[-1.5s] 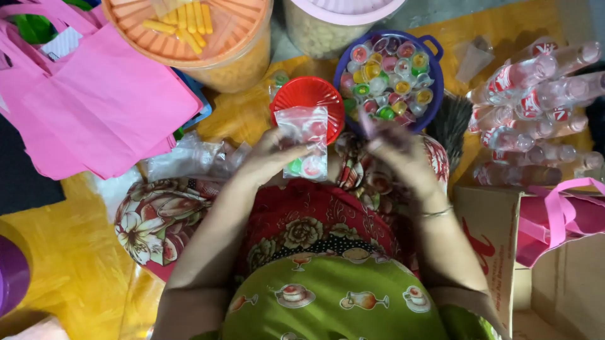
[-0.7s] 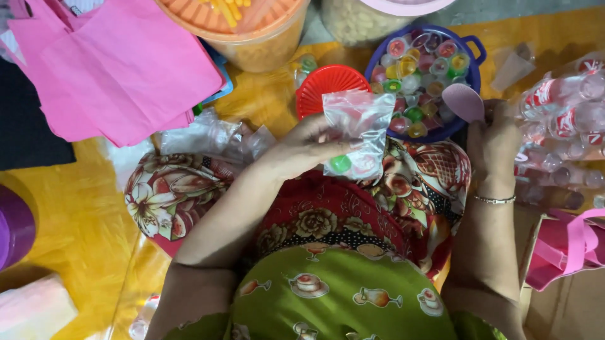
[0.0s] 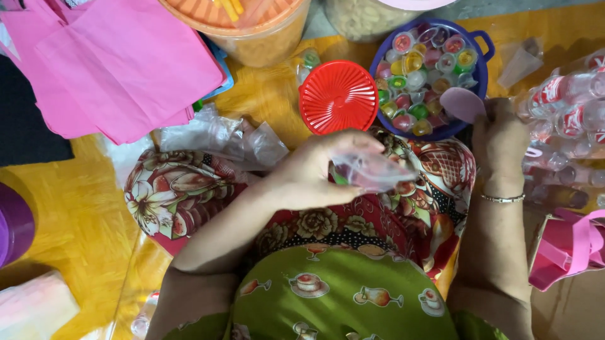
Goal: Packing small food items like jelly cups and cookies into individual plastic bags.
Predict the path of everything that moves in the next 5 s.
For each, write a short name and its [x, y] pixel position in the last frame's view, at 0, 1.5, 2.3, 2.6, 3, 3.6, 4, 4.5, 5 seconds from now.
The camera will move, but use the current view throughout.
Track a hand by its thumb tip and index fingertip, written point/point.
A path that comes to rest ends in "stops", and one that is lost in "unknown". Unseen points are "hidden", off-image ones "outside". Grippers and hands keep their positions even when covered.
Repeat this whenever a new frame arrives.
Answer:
clear zip bag with jelly cups: [371, 170] [384, 200] [350, 153] [352, 150] [364, 153] [386, 135] [399, 122] [364, 107] [367, 118]
light pink plastic spoon: [471, 110] [476, 122] [473, 97] [468, 109] [465, 110] [462, 114] [464, 113] [444, 103] [425, 104]
left hand: [362, 191]/[381, 151] [382, 212]/[400, 166] [345, 172]/[352, 147] [351, 169]/[352, 150] [369, 153]/[363, 144] [401, 126]/[403, 117] [419, 116]/[418, 107] [385, 96]/[383, 88] [386, 112]/[386, 101]
right hand: [484, 113]/[487, 106] [490, 126]/[487, 113] [483, 93]/[475, 87] [469, 110]/[466, 97] [436, 102]/[454, 117] [426, 124]/[460, 104] [447, 109]/[457, 108] [417, 110]/[446, 96] [404, 112]/[424, 107]

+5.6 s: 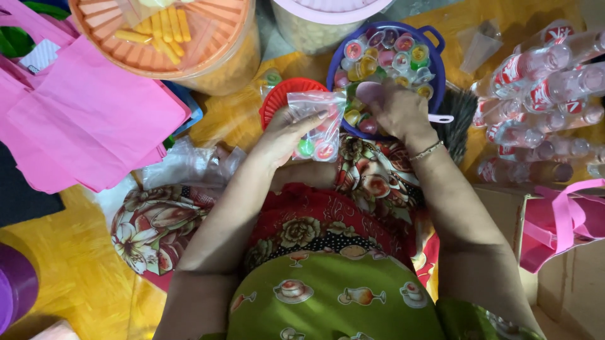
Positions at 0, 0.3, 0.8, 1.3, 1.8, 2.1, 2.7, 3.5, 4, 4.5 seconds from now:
clear zip bag with jelly cups: [316, 127] [319, 128] [319, 128] [322, 124] [346, 124] [358, 145] [320, 184] [311, 208] [306, 204] [302, 210]
light pink plastic spoon: [380, 96] [372, 95] [383, 98] [385, 103] [426, 86] [451, 89] [379, 156] [369, 168] [365, 184] [346, 186]
yellow jelly cup: hidden hidden hidden [367, 106] [408, 82] [427, 91] [342, 168] [333, 194] [314, 187] [320, 189]
left hand: [330, 115]/[330, 105] [332, 117]/[332, 109] [331, 117]/[332, 108] [336, 114]/[335, 102] [357, 111]/[357, 102] [366, 151]/[363, 137] [338, 193]/[317, 179] [328, 216]/[334, 186] [323, 204]/[330, 171] [315, 206]/[326, 188]
right hand: [370, 103]/[384, 95] [354, 102]/[375, 91] [366, 94]/[387, 94] [375, 97]/[393, 97] [419, 78]/[424, 87] [439, 82]/[452, 94] [355, 150]/[398, 148] [346, 203]/[348, 149] [329, 226]/[340, 169] [325, 206]/[316, 171]

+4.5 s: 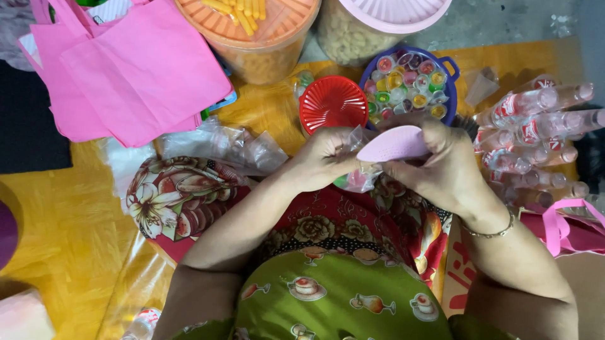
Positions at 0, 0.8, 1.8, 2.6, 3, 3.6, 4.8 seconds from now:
clear zip bag with jelly cups: [359, 165] [368, 150] [369, 178] [329, 124] [314, 118] [278, 114] [279, 155]
light pink plastic spoon: [406, 144] [428, 128] [396, 146] [438, 137] [434, 122] [409, 106] [394, 111]
yellow jelly cup: [381, 145] [386, 150] hidden [336, 128] [322, 119] [288, 117] [281, 163]
left hand: [373, 162]/[383, 148] [364, 155]/[372, 137] [377, 177]/[384, 155] [341, 114]/[338, 107] [320, 104]/[321, 107] [283, 99]/[282, 112] [266, 147]/[273, 137]
right hand: [380, 163]/[382, 128] [408, 143]/[409, 104] [385, 164]/[367, 140] [446, 150]/[448, 144] [435, 136]/[439, 108] [408, 119]/[416, 89] [306, 143]/[305, 137]

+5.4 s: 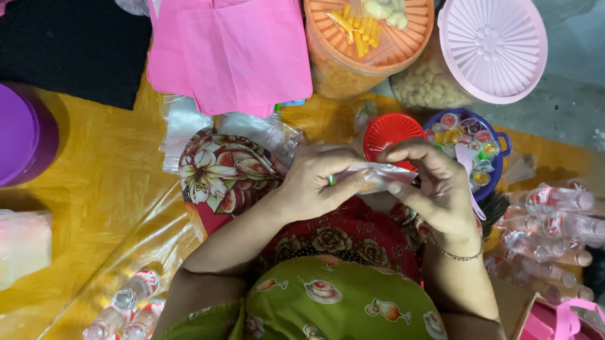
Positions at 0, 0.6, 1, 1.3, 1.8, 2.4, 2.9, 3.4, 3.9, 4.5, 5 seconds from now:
clear zip bag with jelly cups: [375, 177] [366, 175] [365, 183] [361, 186] [371, 177] [368, 169] [377, 178] [377, 138] [369, 157] [372, 108] [382, 36]
yellow jelly cup: [369, 185] [367, 181] [371, 182] [374, 183] [379, 183] [375, 179] [386, 184] [389, 136] [372, 157] [378, 101] [385, 27]
left hand: [371, 169]/[379, 169] [359, 172]/[362, 177] [365, 176]/[368, 182] [364, 180]/[363, 183] [363, 169]/[367, 173] [354, 142]/[354, 144] [362, 167]/[359, 168] [353, 121]/[347, 123] [375, 158]/[364, 144] [371, 105]/[361, 88] [357, 29]/[367, 12]
right hand: [388, 185]/[393, 162] [383, 180]/[387, 177] [372, 181]/[375, 182] [365, 182]/[372, 182] [400, 171]/[406, 174] [394, 173]/[395, 166] [403, 163]/[407, 172] [385, 169]/[374, 158] [379, 176]/[381, 168] [404, 117]/[402, 110] [399, 54]/[411, 38]

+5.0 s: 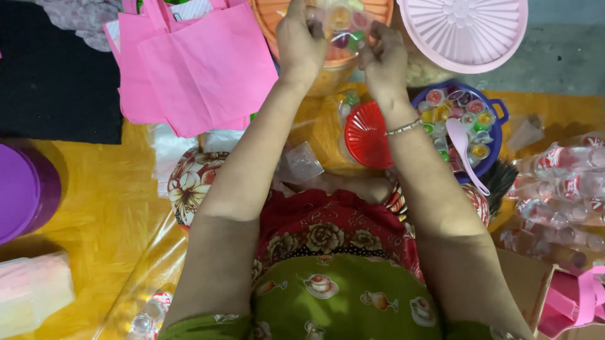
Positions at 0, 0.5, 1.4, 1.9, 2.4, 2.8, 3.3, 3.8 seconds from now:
clear zip bag with jelly cups: [340, 26] [339, 41] stops
yellow jelly cup: [339, 17] [317, 29] hidden hidden hidden hidden hidden hidden
empty clear plastic bag: hidden hidden hidden [345, 161] [361, 183] [359, 199] [343, 188] [340, 187]
left hand: [312, 25]/[317, 5] [255, 72]/[261, 79] [269, 139]/[269, 140] [326, 160]/[319, 159] [337, 180]/[319, 129] [373, 225]/[374, 171] [338, 201]/[343, 174] [342, 202]/[336, 171]
right hand: [362, 41]/[372, 22] [376, 112]/[376, 105] [373, 163]/[371, 158] [388, 173]/[365, 162] [374, 186]/[380, 187] [356, 186]/[362, 200] [337, 196]/[343, 185] [338, 196]/[336, 189]

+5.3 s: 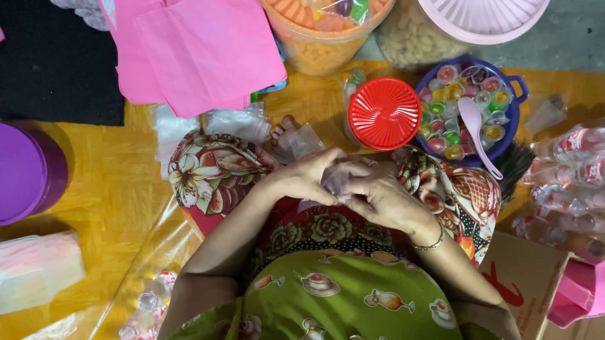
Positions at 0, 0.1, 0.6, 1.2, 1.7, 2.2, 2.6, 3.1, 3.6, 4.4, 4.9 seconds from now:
light pink plastic spoon: [473, 124] [473, 124] [473, 124] [473, 124] [473, 124] [474, 122] [483, 119] [406, 110] [396, 118] [393, 102] [403, 102]
empty clear plastic bag: [333, 182] [333, 179] [311, 163] [307, 161] [309, 155] [313, 156] [312, 157] [313, 162] [314, 162] [309, 162] [317, 162]
red ribbed round lid: [385, 113] [385, 113] [381, 112] [445, 104] [445, 155] [463, 155] stops
left hand: [335, 204]/[347, 162] [331, 201]/[344, 164] [317, 175]/[327, 149] [313, 174]/[320, 150] [312, 172]/[318, 152] [322, 169]/[324, 146] [320, 168]/[312, 159] [319, 173]/[323, 146] [323, 174]/[325, 148] [318, 173]/[320, 146] [323, 174]/[327, 146]
right hand: [336, 200]/[341, 201] [333, 205]/[336, 196] [352, 151]/[390, 84] [410, 146]/[465, 72] [418, 182]/[450, 127] [480, 143]/[482, 133] [500, 133]/[499, 139] [411, 111]/[409, 104] [398, 118]/[404, 119] [398, 107]/[400, 101] [410, 106]/[409, 100]

